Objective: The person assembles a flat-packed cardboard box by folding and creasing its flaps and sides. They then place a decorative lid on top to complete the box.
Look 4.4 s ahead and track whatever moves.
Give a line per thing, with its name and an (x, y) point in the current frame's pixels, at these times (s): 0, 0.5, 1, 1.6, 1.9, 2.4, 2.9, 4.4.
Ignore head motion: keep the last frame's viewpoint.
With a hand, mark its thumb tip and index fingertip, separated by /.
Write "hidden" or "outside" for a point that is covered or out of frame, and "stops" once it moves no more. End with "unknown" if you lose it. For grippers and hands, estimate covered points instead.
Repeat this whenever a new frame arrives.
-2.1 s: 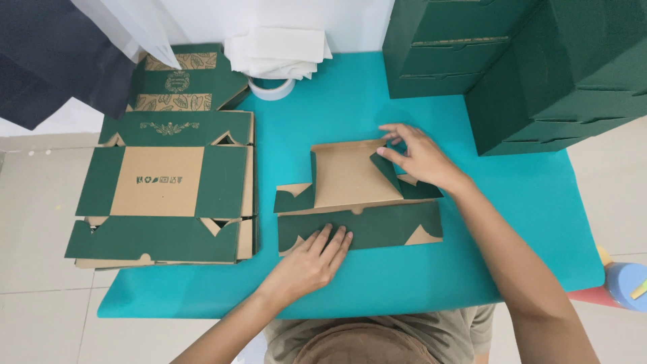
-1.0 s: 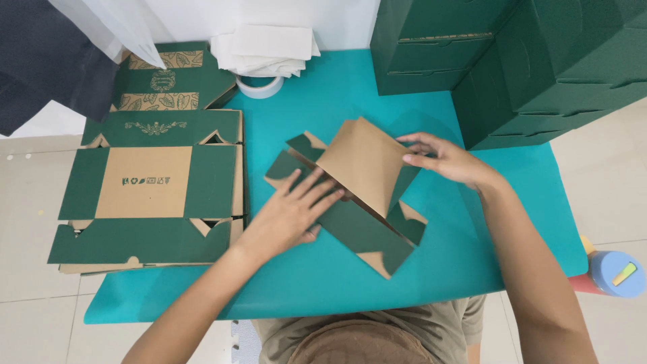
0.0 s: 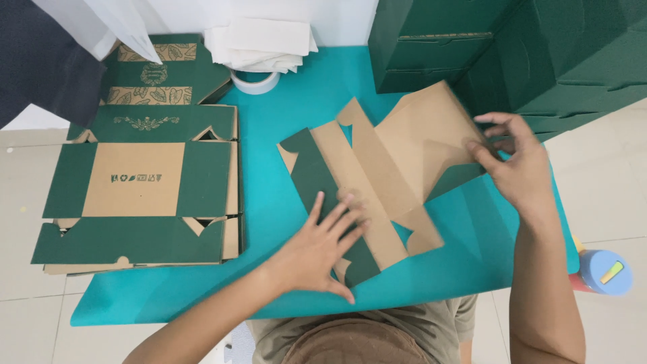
green and brown cardboard box: (372, 192) (365, 180) (360, 179) (366, 178) (364, 177) (352, 178) (350, 180) (348, 175)
left hand: (357, 306)/(369, 223) (334, 271)/(348, 231) (344, 263)/(336, 231) (299, 244)/(285, 229) (390, 270)/(375, 231) (332, 244)/(302, 215) (361, 255)/(368, 213) (352, 263)/(337, 216)
right hand: (471, 143)/(479, 120) (442, 178)/(448, 144) (398, 195)/(430, 150) (390, 258)/(394, 220) (397, 256)/(405, 226) (390, 256)/(397, 212) (405, 220)/(413, 202) (382, 236)/(379, 211)

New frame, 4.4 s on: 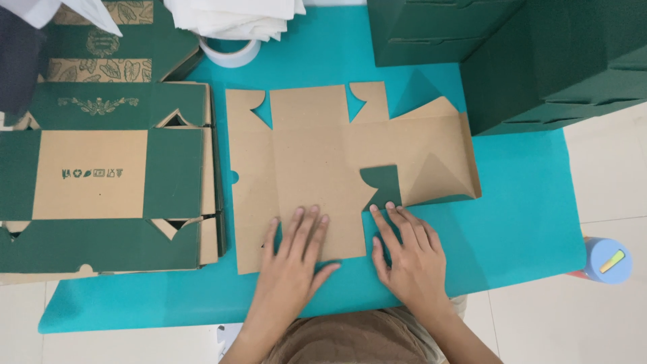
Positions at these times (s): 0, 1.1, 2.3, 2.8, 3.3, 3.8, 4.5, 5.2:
left hand: (342, 265)/(326, 215) (320, 261)/(288, 215) (286, 212)/(264, 192) (357, 260)/(335, 210) (348, 251)/(332, 208) (316, 253)/(298, 211) (258, 281)/(261, 240) (237, 212)/(242, 192)
right hand: (375, 237)/(373, 209) (380, 238)/(381, 210) (357, 244)/(348, 215) (358, 241)/(347, 215) (351, 240)/(341, 213) (333, 244)/(330, 216) (300, 246)/(282, 218) (298, 247)/(281, 219)

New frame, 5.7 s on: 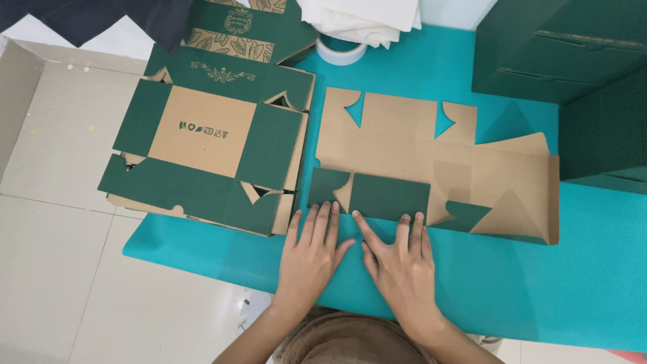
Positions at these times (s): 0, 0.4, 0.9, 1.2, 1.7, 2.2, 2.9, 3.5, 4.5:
green and brown cardboard box: (425, 170) (424, 171) (426, 168) (429, 170) (458, 174) (449, 174) (435, 195) (436, 207) (414, 191)
left hand: (354, 241)/(336, 205) (371, 255)/(347, 207) (362, 241)/(327, 204) (344, 220)/(320, 198) (358, 217)/(356, 186) (344, 200)/(345, 177) (350, 151)/(365, 146) (427, 108)/(468, 104) (361, 318)/(383, 303)
right hand: (364, 245)/(358, 213) (364, 247)/(357, 214) (363, 245)/(358, 213) (363, 245)/(361, 211) (429, 266)/(429, 242) (579, 239)/(585, 216) (476, 231)/(525, 195) (447, 277)/(418, 250) (325, 226)/(377, 166)

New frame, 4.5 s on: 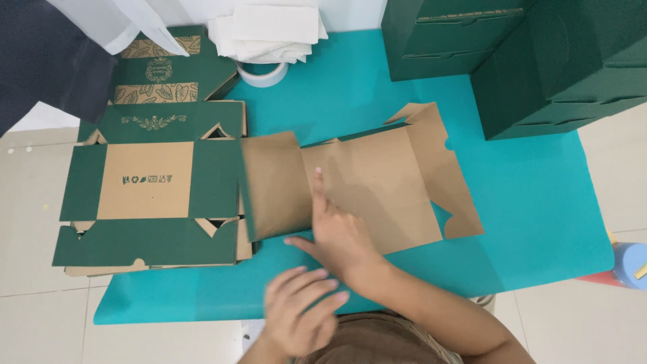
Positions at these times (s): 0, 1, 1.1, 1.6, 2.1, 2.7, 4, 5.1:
green and brown cardboard box: (359, 184) (351, 185) (351, 187) (348, 186) (348, 187) (349, 187) (348, 188) (344, 182)
left hand: (327, 315)/(346, 296) (410, 255)/(394, 206) (411, 254)/(395, 206) (408, 254)/(396, 206) (407, 254)/(397, 205) (408, 254)/(397, 205) (396, 254)/(387, 217) (367, 204)/(362, 178)
right hand: (286, 239)/(319, 170) (479, 222)/(457, 202) (474, 215)/(456, 201) (457, 193)/(461, 177) (447, 222)/(439, 201) (455, 217)/(452, 196) (446, 228)/(438, 206) (431, 233)/(428, 205)

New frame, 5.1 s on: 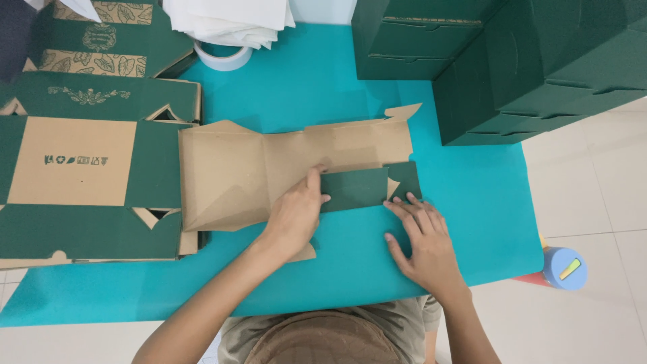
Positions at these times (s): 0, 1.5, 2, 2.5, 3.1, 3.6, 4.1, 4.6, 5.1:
left hand: (326, 200)/(322, 174) (371, 243)/(358, 204) (354, 238)/(339, 204) (318, 258)/(304, 214) (298, 207)/(298, 205) (324, 243)/(303, 208) (319, 240)/(285, 209) (338, 213)/(329, 175) (339, 206)/(335, 196)
right hand: (385, 232)/(384, 205) (387, 228)/(369, 206) (380, 227)/(366, 209) (366, 231)/(370, 208) (368, 231)/(369, 210) (370, 231)/(370, 210) (368, 233)/(370, 210) (427, 200)/(454, 174) (435, 204)/(433, 201)

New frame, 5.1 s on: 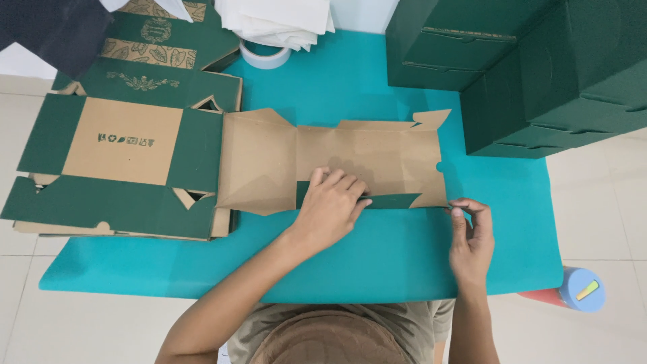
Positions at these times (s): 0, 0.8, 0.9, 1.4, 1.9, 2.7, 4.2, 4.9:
green and brown cardboard box: (337, 162) (338, 160) (337, 160) (337, 160) (335, 161) (335, 163) (319, 161) (317, 162)
left hand: (365, 203)/(362, 193) (368, 209)/(366, 201) (368, 211)/(367, 200) (368, 215)/(368, 204) (367, 215)/(366, 193) (311, 222)/(291, 191) (336, 212)/(338, 211) (328, 207)/(342, 209)
right hand: (459, 209)/(457, 206) (410, 203)/(410, 205) (413, 201)/(414, 203) (410, 207)/(407, 205) (391, 213)/(400, 201) (410, 215)/(411, 196) (379, 224)/(368, 218) (378, 221)/(368, 223)

